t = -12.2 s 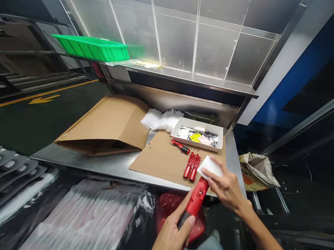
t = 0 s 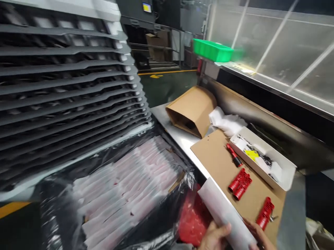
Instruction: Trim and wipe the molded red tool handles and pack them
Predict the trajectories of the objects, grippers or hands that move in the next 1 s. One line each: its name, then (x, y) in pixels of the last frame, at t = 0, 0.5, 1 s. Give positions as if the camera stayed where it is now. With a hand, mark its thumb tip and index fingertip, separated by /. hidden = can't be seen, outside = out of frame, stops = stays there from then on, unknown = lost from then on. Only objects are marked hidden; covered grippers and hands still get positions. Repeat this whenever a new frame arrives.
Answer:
white protective sleeve: (225, 214) (174, 169) (175, 181)
left hand: (230, 226)/(232, 219) (181, 178)/(181, 177) unknown

